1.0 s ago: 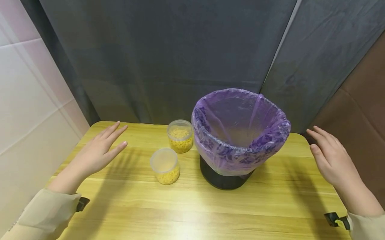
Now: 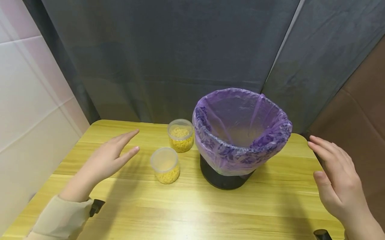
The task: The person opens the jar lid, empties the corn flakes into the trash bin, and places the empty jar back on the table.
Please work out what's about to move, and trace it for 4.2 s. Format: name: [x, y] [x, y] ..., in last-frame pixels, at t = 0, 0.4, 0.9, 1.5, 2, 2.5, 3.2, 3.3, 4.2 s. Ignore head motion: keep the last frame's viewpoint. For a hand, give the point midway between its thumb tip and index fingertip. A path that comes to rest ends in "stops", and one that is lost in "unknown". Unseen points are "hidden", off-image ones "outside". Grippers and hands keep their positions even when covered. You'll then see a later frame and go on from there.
left hand: [132, 139] [138, 140] [141, 144] [145, 147] [146, 149] [150, 150] [153, 155] [153, 155] [156, 159]
right hand: [303, 155] [284, 173] [246, 189] [200, 185] [179, 179] [172, 172] [169, 166] stops

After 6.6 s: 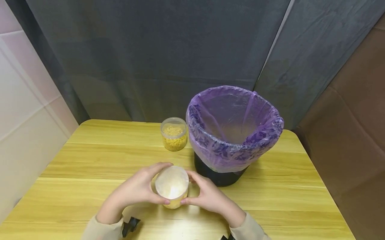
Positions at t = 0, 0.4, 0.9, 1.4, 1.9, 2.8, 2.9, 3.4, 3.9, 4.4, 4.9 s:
clear plastic jar of corn flakes: [173, 189] [174, 196] [175, 203] stops
translucent round jar lid: [172, 183] [174, 190] [174, 198] stops
left hand: [164, 181] [165, 189] [166, 197] [167, 197] [166, 197] [172, 200] [172, 201] stops
right hand: [173, 185] [174, 192] [175, 200] stops

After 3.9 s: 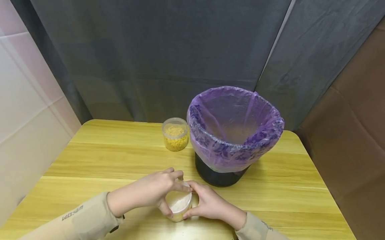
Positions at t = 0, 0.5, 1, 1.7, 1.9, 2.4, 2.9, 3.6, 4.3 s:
left hand: [174, 202] [174, 202] [175, 202] [175, 202] [175, 202] [175, 202] [178, 192] [177, 193] [172, 203]

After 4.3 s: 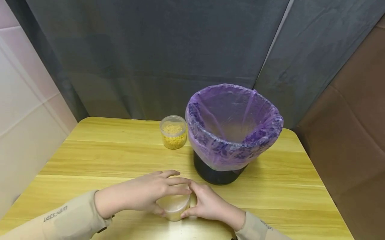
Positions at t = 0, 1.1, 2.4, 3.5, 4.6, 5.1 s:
left hand: [171, 202] [173, 204] [178, 198] [167, 204] [178, 198] [176, 199]

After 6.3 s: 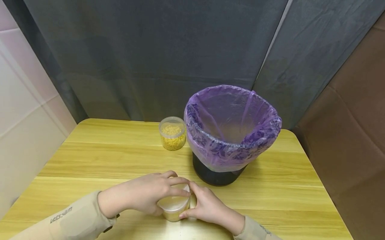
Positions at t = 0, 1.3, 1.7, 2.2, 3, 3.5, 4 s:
left hand: [169, 203] [174, 197] [169, 200] [166, 200] [169, 199] stops

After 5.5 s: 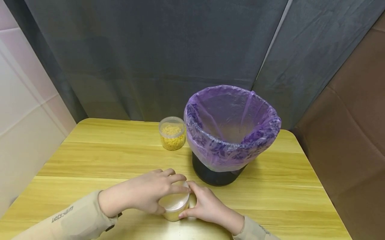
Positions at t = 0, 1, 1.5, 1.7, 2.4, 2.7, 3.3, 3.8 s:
translucent round jar lid: [173, 195] [169, 186] [158, 180] [154, 178] [137, 173] [132, 173] [128, 176] [127, 178]
left hand: [171, 200] [168, 188] [159, 181] [155, 178] [139, 171] [134, 171] [130, 174] [128, 176]

